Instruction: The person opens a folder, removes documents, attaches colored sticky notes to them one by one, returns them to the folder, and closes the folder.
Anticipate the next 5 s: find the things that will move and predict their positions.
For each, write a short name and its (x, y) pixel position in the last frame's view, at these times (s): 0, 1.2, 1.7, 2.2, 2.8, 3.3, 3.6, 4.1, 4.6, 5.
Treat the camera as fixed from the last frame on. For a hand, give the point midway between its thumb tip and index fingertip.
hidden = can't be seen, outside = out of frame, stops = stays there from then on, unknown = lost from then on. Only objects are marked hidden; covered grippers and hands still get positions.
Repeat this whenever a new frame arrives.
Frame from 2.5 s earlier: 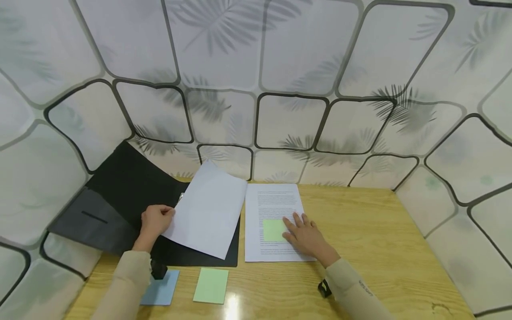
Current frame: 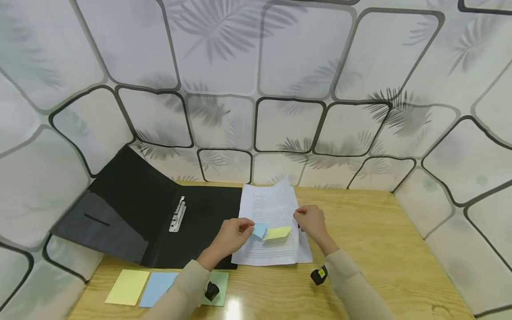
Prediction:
left hand: (255, 226) (245, 239) (244, 229) (245, 224) (244, 215) (245, 220) (244, 221) (209, 215) (139, 238) (99, 251)
right hand: (295, 212) (301, 220) stops

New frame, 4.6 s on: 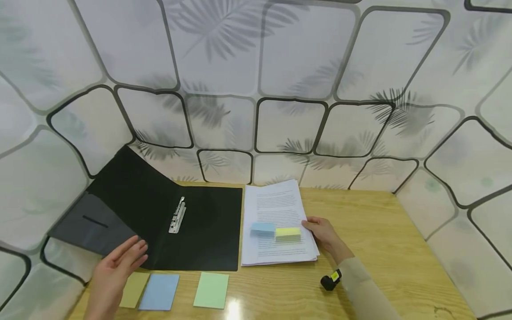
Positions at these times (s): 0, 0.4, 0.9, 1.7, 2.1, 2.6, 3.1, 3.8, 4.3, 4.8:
stack of white printed papers with sticky notes: (277, 222) (277, 223) (276, 223) (276, 217) (271, 218) (273, 221) (270, 221) (268, 225) stops
black folder: (154, 220) (154, 220) (154, 220) (168, 221) (196, 219) (220, 222) stops
left hand: (139, 239) (98, 253) (97, 252) (126, 254) (158, 253) (183, 256) (184, 257) (182, 256) (178, 256) (177, 261)

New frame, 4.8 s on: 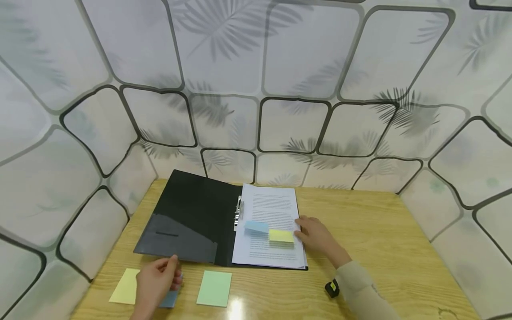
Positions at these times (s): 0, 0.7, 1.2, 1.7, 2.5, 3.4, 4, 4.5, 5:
left hand: (180, 259) (223, 210) (235, 204) (237, 202) (237, 212) (238, 221) (227, 223) (168, 220) (159, 216)

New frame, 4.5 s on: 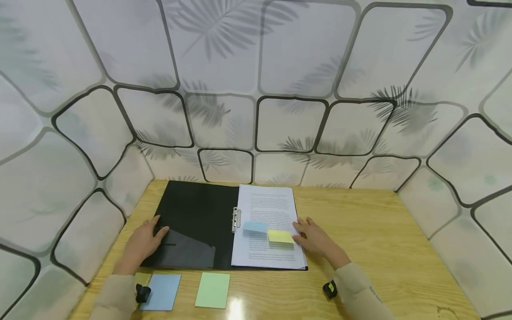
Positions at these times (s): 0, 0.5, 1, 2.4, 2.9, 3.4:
black folder: (222, 225) (221, 225) (219, 223) (244, 217) (262, 213) (270, 221)
left hand: (165, 221) (156, 218) (158, 200) (257, 185) (250, 201) (241, 227)

